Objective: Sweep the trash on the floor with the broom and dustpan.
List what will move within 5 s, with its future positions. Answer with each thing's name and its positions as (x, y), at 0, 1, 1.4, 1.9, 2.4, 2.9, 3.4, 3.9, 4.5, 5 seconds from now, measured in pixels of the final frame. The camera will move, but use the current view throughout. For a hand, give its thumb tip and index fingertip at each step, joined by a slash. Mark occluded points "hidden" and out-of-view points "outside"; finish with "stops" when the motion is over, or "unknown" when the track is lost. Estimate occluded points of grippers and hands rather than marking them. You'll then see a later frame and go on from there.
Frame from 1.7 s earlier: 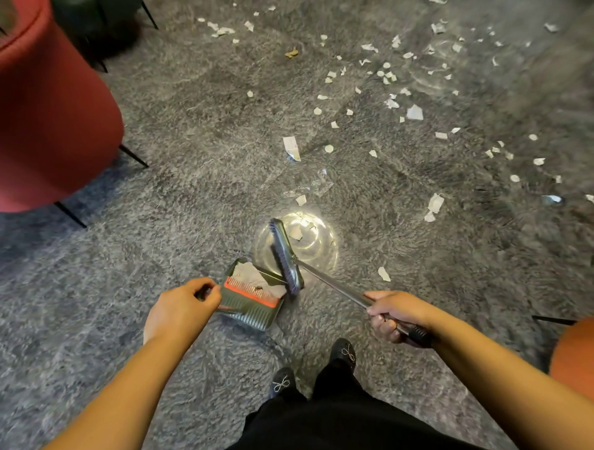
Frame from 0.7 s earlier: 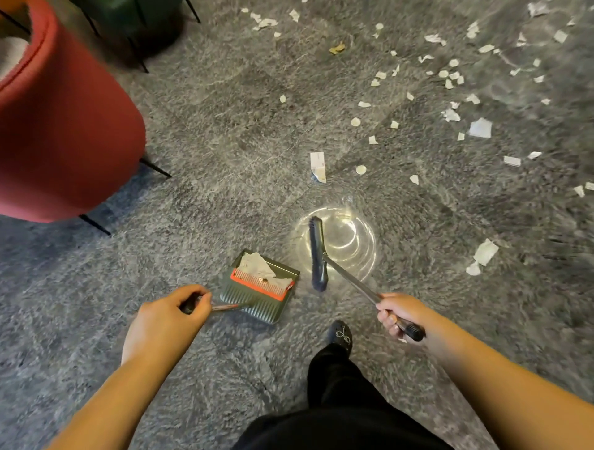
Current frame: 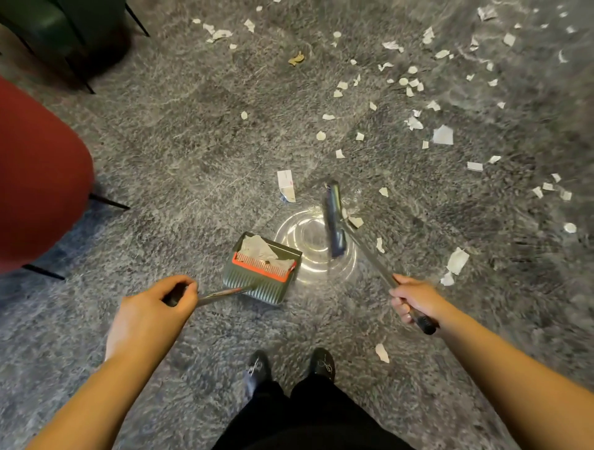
broom with metal handle: (346, 227) (260, 139) (292, 115) (346, 115) (376, 106) (425, 139) (384, 142) (350, 149) (373, 120) (396, 112)
green dustpan with orange comb: (262, 270) (201, 131) (233, 100) (275, 86) (306, 99) (343, 111) (350, 111) (342, 120) (333, 116) (339, 99)
pile of white paper scraps: (262, 252) (202, 118) (234, 89) (280, 76) (316, 91) (352, 105) (359, 106) (352, 117) (341, 111) (346, 94)
long white paper strip: (286, 186) (286, 186) (284, 149) (333, 154) (351, 161) (351, 161) (351, 161) (346, 147) (348, 133) (348, 133)
left hand: (193, 285)/(197, 279) (161, 141)/(162, 135) (203, 104)/(202, 107) (251, 80)/(249, 84) (285, 84)/(286, 88) (339, 90)/(339, 95) (337, 96)/(335, 100) (337, 101)/(336, 106) (321, 89)/(319, 94) (328, 81)/(325, 86)
right hand: (390, 295)/(388, 276) (297, 171)/(290, 163) (331, 141)/(326, 140) (371, 153)/(372, 147) (377, 165)/(376, 161) (417, 188)/(415, 185) (388, 187)/(385, 181) (368, 186)/(370, 185) (405, 169)/(402, 166) (409, 144)/(408, 148)

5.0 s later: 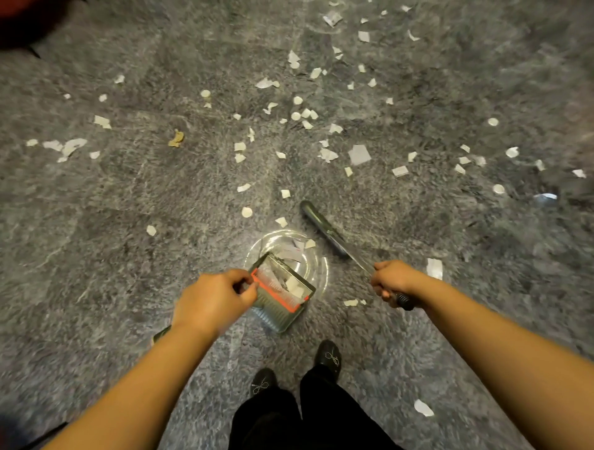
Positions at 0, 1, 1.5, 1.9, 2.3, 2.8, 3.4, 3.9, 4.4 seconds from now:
broom with metal handle: (338, 239) (296, 298) (318, 271) (307, 275) (293, 287) (288, 285) (291, 269) (270, 281) (300, 286)
green dustpan with orange comb: (279, 292) (274, 304) (261, 317) (260, 312) (261, 313) (256, 312) (252, 306) (249, 308) (258, 316)
pile of white paper scraps: (283, 280) (270, 298) (263, 307) (264, 303) (264, 301) (258, 298) (253, 295) (250, 297) (262, 307)
left hand: (254, 282)/(251, 280) (249, 282)/(247, 279) (233, 296)/(232, 292) (232, 297)/(232, 295) (234, 298)/(234, 297) (234, 295)/(233, 296) (230, 292)/(228, 294) (227, 294)/(226, 293) (224, 317)/(225, 314)
right hand: (377, 284)/(372, 274) (363, 344)/(346, 329) (374, 334)/(358, 318) (347, 326)/(339, 320) (352, 334)/(341, 327) (341, 327)/(330, 311) (351, 324)/(344, 305) (317, 322)/(307, 313) (352, 358)/(343, 337)

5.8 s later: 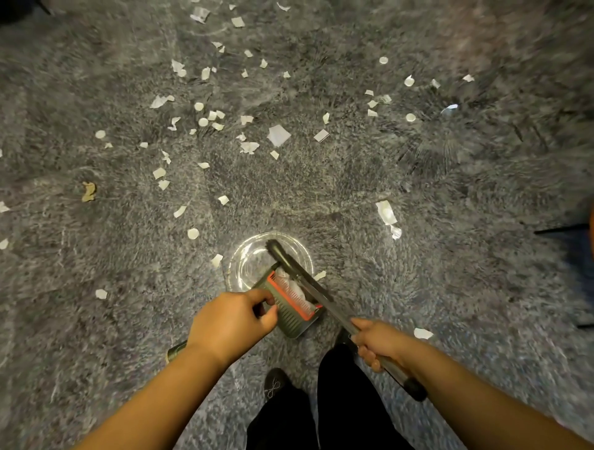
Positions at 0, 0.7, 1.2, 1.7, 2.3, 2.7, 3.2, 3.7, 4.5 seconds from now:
broom with metal handle: (311, 284) (338, 253) (306, 279) (324, 264) (385, 335) outside outside outside hidden
green dustpan with orange comb: (291, 301) (284, 302) (283, 301) (285, 309) (343, 380) outside outside outside hidden
pile of white paper scraps: (293, 289) (286, 297) (286, 292) (292, 301) (354, 372) outside outside outside hidden
left hand: (274, 305)/(273, 300) (262, 294)/(260, 290) (266, 293)/(262, 290) (246, 313)/(246, 305) (317, 374)/(312, 352) outside outside outside unknown
right hand: (357, 339)/(350, 320) (380, 318)/(375, 300) (359, 332)/(357, 316) (377, 328)/(371, 308) (417, 447)/(410, 412) outside outside outside unknown

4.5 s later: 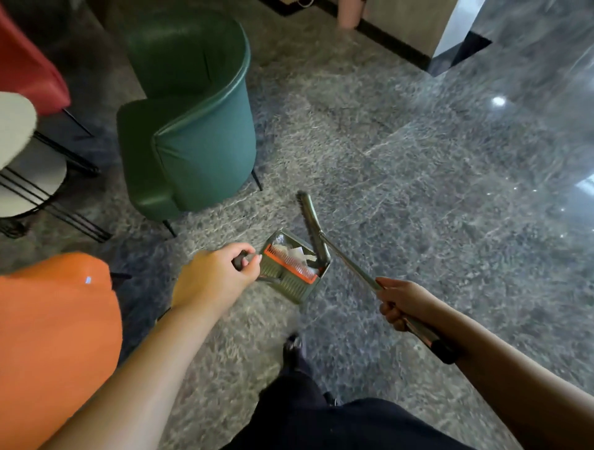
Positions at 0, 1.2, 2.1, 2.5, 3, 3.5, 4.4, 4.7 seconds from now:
broom with metal handle: (327, 241) (360, 8) outside outside outside outside outside outside
green dustpan with orange comb: (292, 267) outside outside outside outside outside outside outside
pile of white paper scraps: (294, 256) outside outside outside outside outside outside outside
left hand: (259, 249)/(254, 244) outside outside outside outside outside outside outside
right hand: (375, 287)/(368, 272) (386, 23)/(380, 27) outside outside outside outside outside outside

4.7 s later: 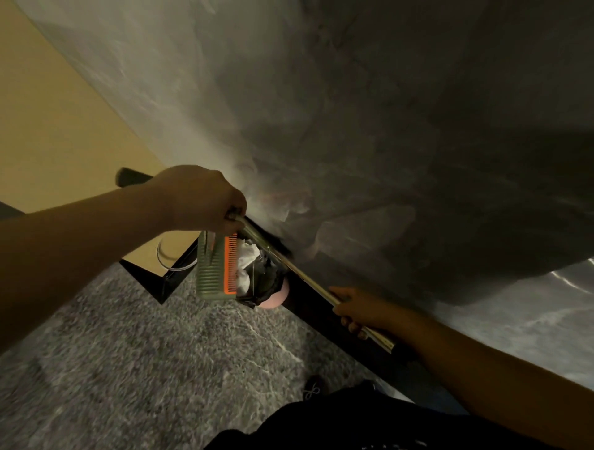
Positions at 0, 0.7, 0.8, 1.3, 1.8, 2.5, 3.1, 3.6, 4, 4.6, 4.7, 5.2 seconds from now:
broom with metal handle: (278, 256) (281, 250) (278, 247) (280, 249) (284, 251) (280, 246) (281, 247) (273, 250) (256, 259) (224, 265) (215, 258) (232, 272)
green dustpan with orange comb: (226, 264) (230, 253) (229, 248) (235, 253) (238, 252) (235, 250) (229, 249) (207, 268) (182, 280) (146, 301) (144, 302) (144, 296)
pile of white paper scraps: (246, 264) (248, 264) (248, 269) (255, 272) stops
left hand: (240, 223)/(239, 212) (264, 213)/(261, 200) (264, 202)/(261, 189) (281, 217)/(272, 207) (285, 218)/(276, 207) (285, 204)/(277, 192) (281, 199)/(273, 186) (232, 193)/(221, 184) (173, 189)/(158, 187) (124, 217)/(116, 216) stops
right hand: (335, 307)/(327, 287) (336, 300)/(325, 279) (334, 297)/(323, 277) (333, 298)/(320, 281) (331, 300)/(320, 283) (331, 299)/(321, 280) (332, 298)/(323, 279) (327, 300)/(314, 284) (303, 299)/(296, 296) (277, 302)/(264, 293) (271, 298)/(257, 290) (276, 311)/(269, 300)

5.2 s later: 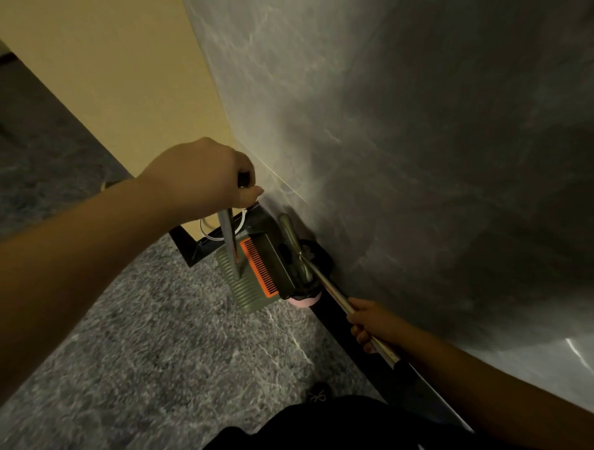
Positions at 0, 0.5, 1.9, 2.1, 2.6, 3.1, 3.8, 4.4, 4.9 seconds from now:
broom with metal handle: (309, 264) (293, 269) hidden hidden hidden hidden hidden hidden hidden
green dustpan with orange comb: (257, 270) (240, 325) hidden hidden hidden hidden hidden hidden hidden
left hand: (262, 186)/(248, 182) (228, 237)/(208, 230) unknown
right hand: (348, 317)/(340, 303) (342, 327)/(336, 322) outside unknown

